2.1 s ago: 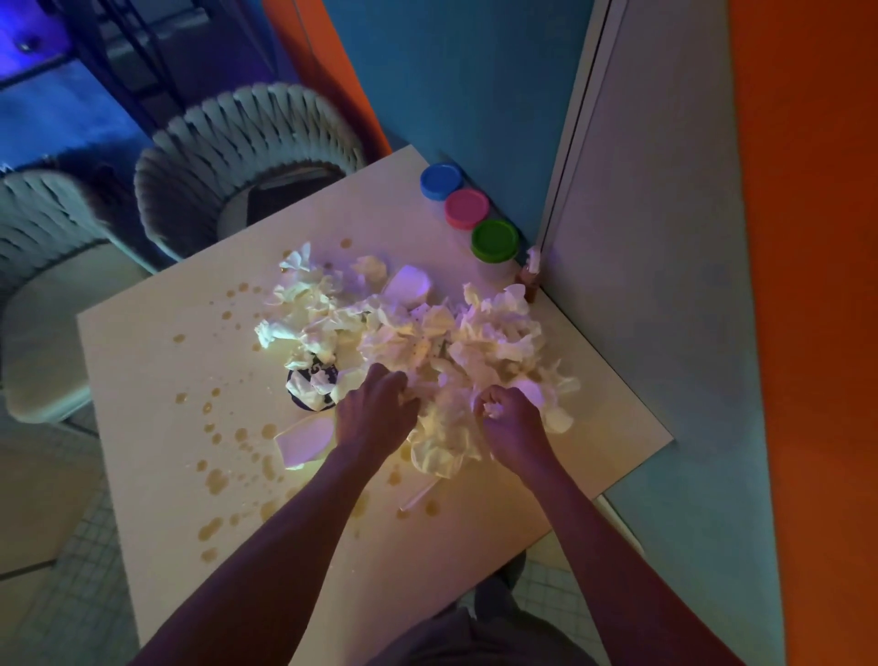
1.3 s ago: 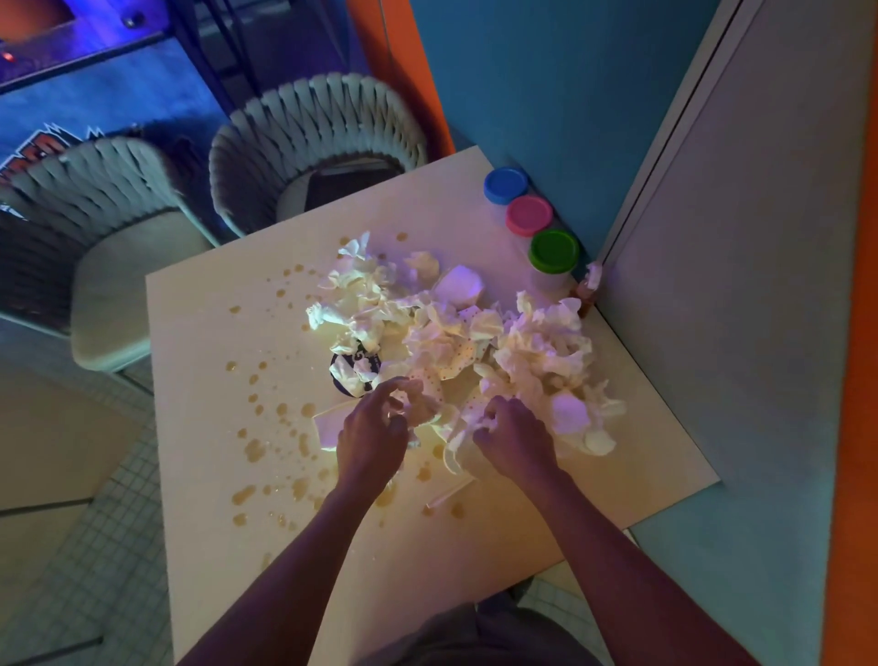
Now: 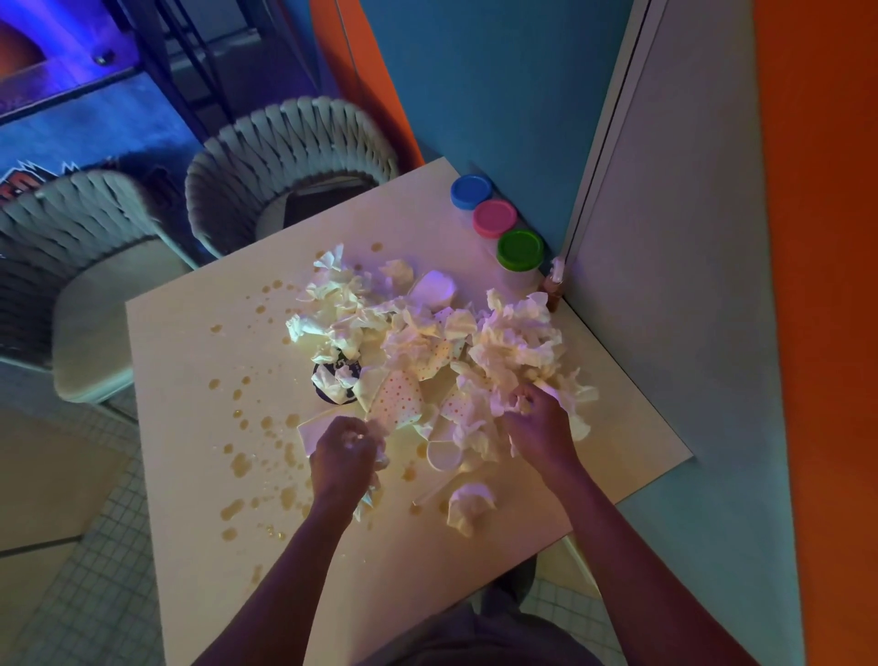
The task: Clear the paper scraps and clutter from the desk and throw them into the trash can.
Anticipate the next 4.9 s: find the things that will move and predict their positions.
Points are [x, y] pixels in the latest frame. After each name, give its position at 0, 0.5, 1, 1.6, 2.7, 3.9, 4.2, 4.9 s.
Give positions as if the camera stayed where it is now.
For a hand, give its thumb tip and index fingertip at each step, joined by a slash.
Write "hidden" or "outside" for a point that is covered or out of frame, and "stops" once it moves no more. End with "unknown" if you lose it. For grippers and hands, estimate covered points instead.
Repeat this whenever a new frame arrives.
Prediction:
bunch of crumpled white tissues: [373, 460] [406, 469] [436, 510] [470, 500] [464, 470] [451, 466] [459, 462] [470, 445]
wad of crumpled white tissues: [494, 412] [486, 429] [488, 435] [529, 430] [522, 448] [507, 418] [520, 403] [553, 418]
left hand: [380, 432]/[374, 436] [396, 435]/[412, 455] [430, 483]/[436, 469] [482, 504]/[468, 470] [454, 466]/[451, 458] [449, 445]/[437, 455] [461, 441]/[447, 452] [470, 446]/[470, 408]
right hand: [510, 422]/[510, 414] [472, 445]/[490, 418] [482, 446]/[489, 437] [529, 433]/[527, 427] [526, 452]/[510, 438] [512, 386]/[517, 405] [506, 368]/[523, 393] [556, 395]/[566, 394]

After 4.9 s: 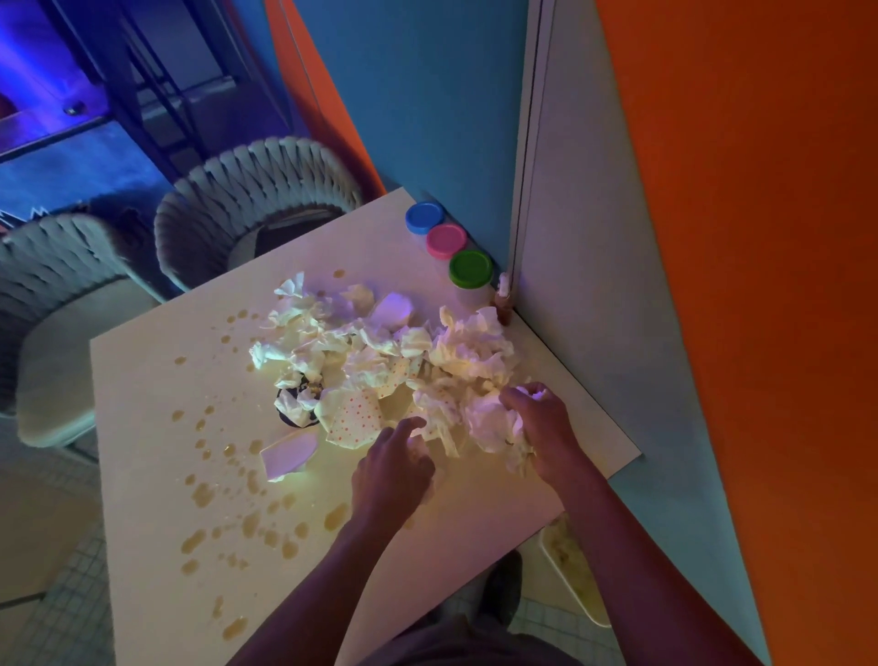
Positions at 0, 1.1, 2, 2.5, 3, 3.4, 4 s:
bunch of crumpled white tissues: [424, 456] [436, 425] [431, 439] [440, 459] [412, 497] [430, 544] [529, 636]
wad of crumpled white tissues: [499, 423] [561, 468] [486, 452] [491, 469] [488, 519] [489, 579] outside
left hand: [425, 456]/[424, 419] [433, 410]/[432, 405] [431, 421]/[416, 435] [429, 435]/[449, 441] [416, 470]/[398, 476] [425, 508]/[439, 500] [536, 589]/[541, 614]
right hand: [502, 401]/[511, 400] [556, 442]/[567, 434] [460, 405]/[462, 400] [479, 421]/[474, 425] [460, 487]/[480, 482] [477, 549]/[483, 533] [551, 664]/[559, 619]

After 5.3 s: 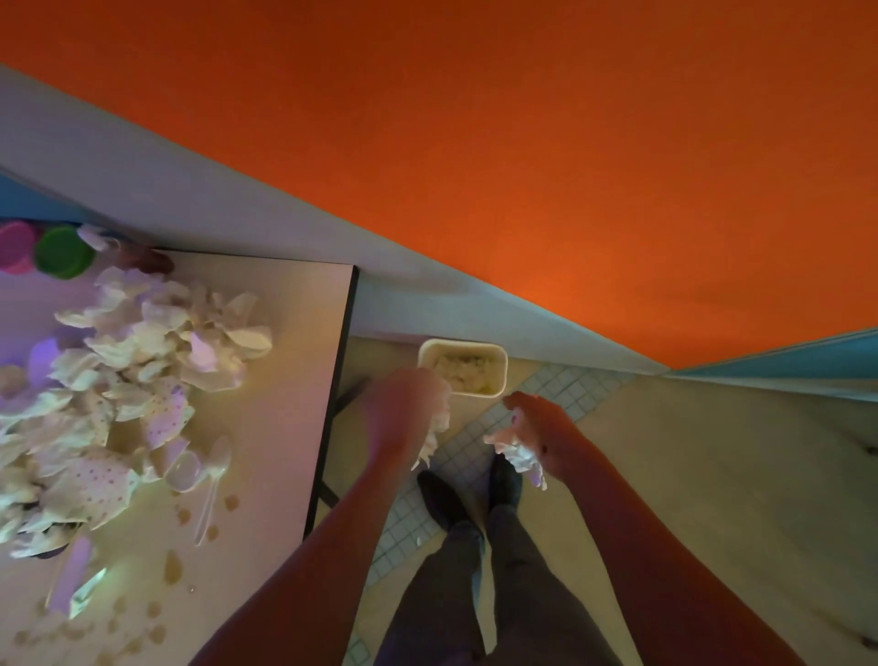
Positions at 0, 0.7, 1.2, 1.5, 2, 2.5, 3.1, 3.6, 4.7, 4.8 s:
bunch of crumpled white tissues: [435, 423] [446, 387] [453, 371] [459, 370] [458, 373] [449, 369] [449, 369] [449, 369] hidden hidden
wad of crumpled white tissues: [517, 450] [487, 389] [466, 369] [470, 373] [471, 375] [462, 376] [462, 376] [462, 376] hidden hidden
left hand: [421, 378]/[430, 401] [435, 350]/[441, 362] [440, 356]/[437, 358] [454, 364]/[438, 351] [460, 377]/[448, 358] [463, 381]/[457, 364] [448, 418]/[433, 383] [359, 450]/[336, 406] [192, 411]/[142, 375] [195, 398]/[146, 362]
right hand: [502, 403]/[505, 414] [493, 366]/[489, 360] [472, 370]/[467, 358] [471, 375]/[472, 359] [475, 376]/[477, 359] [473, 382]/[477, 357] [462, 425]/[473, 386] [378, 437]/[377, 382] [241, 364]/[227, 321] [242, 355]/[230, 312]

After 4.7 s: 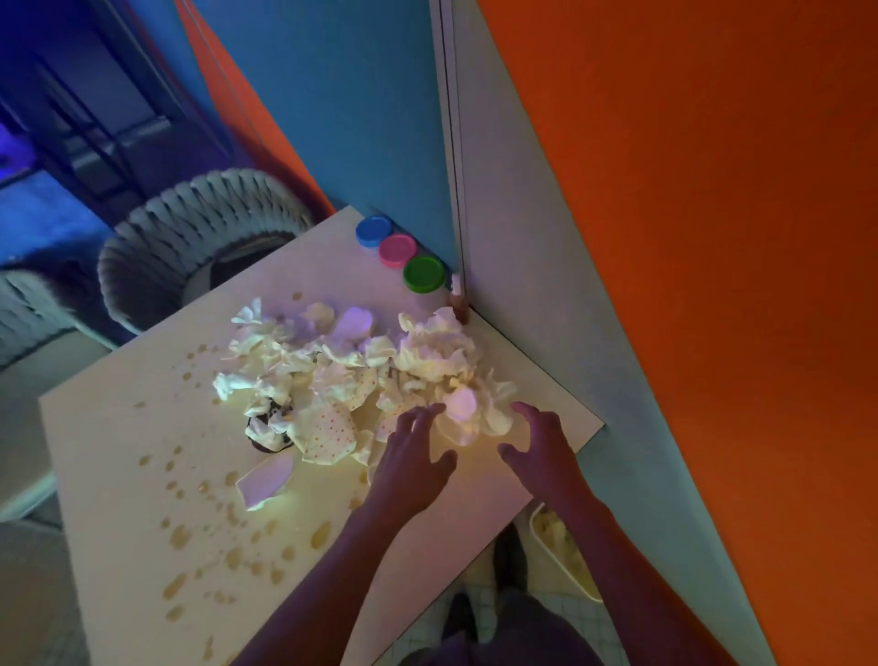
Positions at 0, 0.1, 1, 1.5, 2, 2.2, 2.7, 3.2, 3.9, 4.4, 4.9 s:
bunch of crumpled paper scraps: [460, 412] [460, 412] [461, 398] [451, 399] [417, 412] [412, 407] [435, 399] [439, 407] [434, 410] [432, 404] [412, 403]
wad of crumpled paper scraps: [497, 406] [497, 406] [502, 402] [503, 385] [496, 373] [493, 367] [493, 386] [492, 383] [477, 392] [478, 397] [479, 387]
left hand: [453, 455]/[441, 403] [456, 444]/[443, 393] [471, 445]/[464, 407] [452, 450]/[463, 427] [414, 441]/[416, 420] [403, 428]/[412, 406] [438, 402]/[425, 361] [421, 398]/[422, 386] [428, 420]/[419, 375] [416, 413]/[410, 396] [408, 417]/[404, 401]
right hand: [501, 446]/[511, 406] [501, 436]/[510, 397] [508, 413]/[503, 403] [495, 374]/[496, 396] [503, 383]/[499, 368] [498, 386]/[494, 353] [496, 390]/[491, 384] [488, 393]/[491, 393] [465, 398]/[470, 394] [474, 401]/[470, 388] [480, 388]/[476, 398]

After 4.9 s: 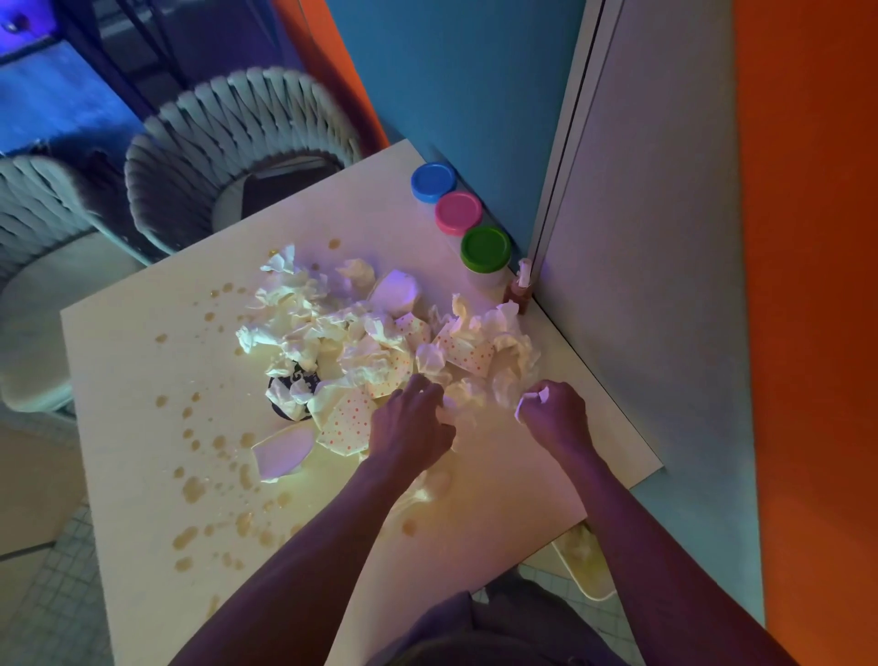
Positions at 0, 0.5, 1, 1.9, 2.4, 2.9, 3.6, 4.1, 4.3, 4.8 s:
bunch of crumpled paper scraps: [450, 409] [428, 421] [433, 380] [440, 375] [423, 379] [427, 406] [461, 373] [463, 383] [466, 380] [475, 392]
wad of crumpled paper scraps: [528, 402] [502, 389] [505, 393] [486, 393] [478, 414] [506, 446] [532, 411] [502, 370] [502, 374] [532, 397]
left hand: [443, 425]/[441, 404] [411, 420]/[427, 396] [424, 382]/[427, 370] [446, 370]/[441, 359] [427, 391]/[418, 383] [430, 402]/[430, 386] [453, 368]/[461, 332] [453, 373]/[453, 349] [453, 378]/[464, 349] [462, 372]/[469, 349]
right hand: [530, 405]/[522, 413] [489, 398]/[506, 378] [502, 395]/[506, 395] [478, 399]/[483, 391] [496, 419]/[482, 408] [500, 434]/[515, 439] [514, 400]/[529, 383] [493, 372]/[513, 336] [514, 368]/[513, 344] [541, 378]/[535, 373]

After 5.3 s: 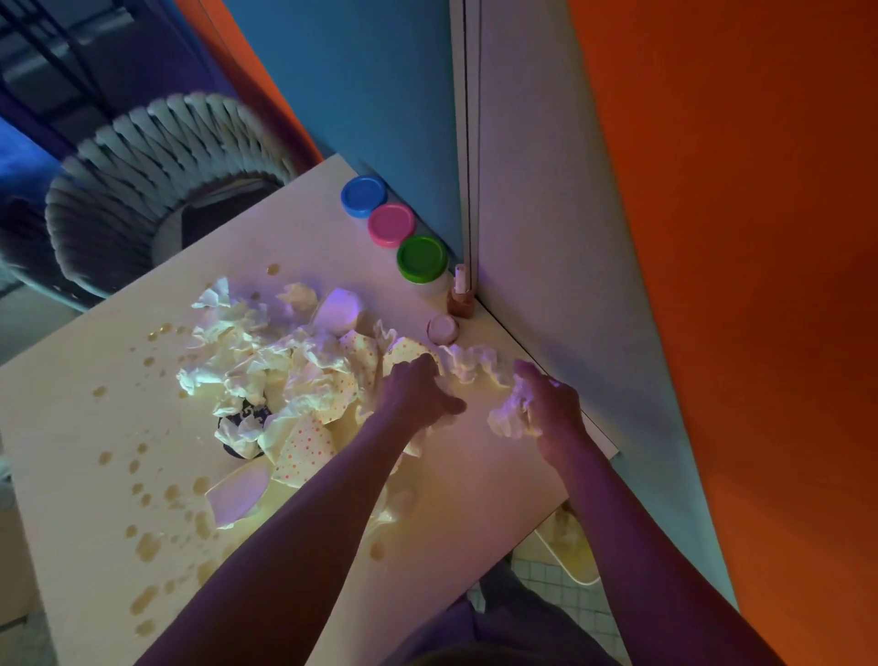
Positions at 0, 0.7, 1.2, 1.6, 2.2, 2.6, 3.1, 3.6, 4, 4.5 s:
bunch of crumpled paper scraps: [429, 426] [458, 361] [481, 431] [393, 464] [291, 472] [276, 464] [376, 457] [580, 606] outside outside
wad of crumpled paper scraps: [516, 413] [533, 418] [521, 412] [437, 422] [371, 408] [379, 410] [455, 452] outside outside outside
left hand: [463, 404]/[440, 375] [478, 395]/[496, 363] [495, 428]/[481, 410] [399, 452]/[385, 442] [302, 479]/[297, 446] [283, 464]/[281, 445] [378, 470]/[376, 448] [587, 622]/[582, 588] outside [618, 665]/[610, 642]
right hand: [512, 374]/[524, 398] [535, 403]/[540, 391] [497, 374]/[505, 387] [415, 390]/[423, 396] [350, 421]/[368, 393] [363, 417]/[378, 404] [448, 461]/[444, 429] outside/[642, 649] outside outside

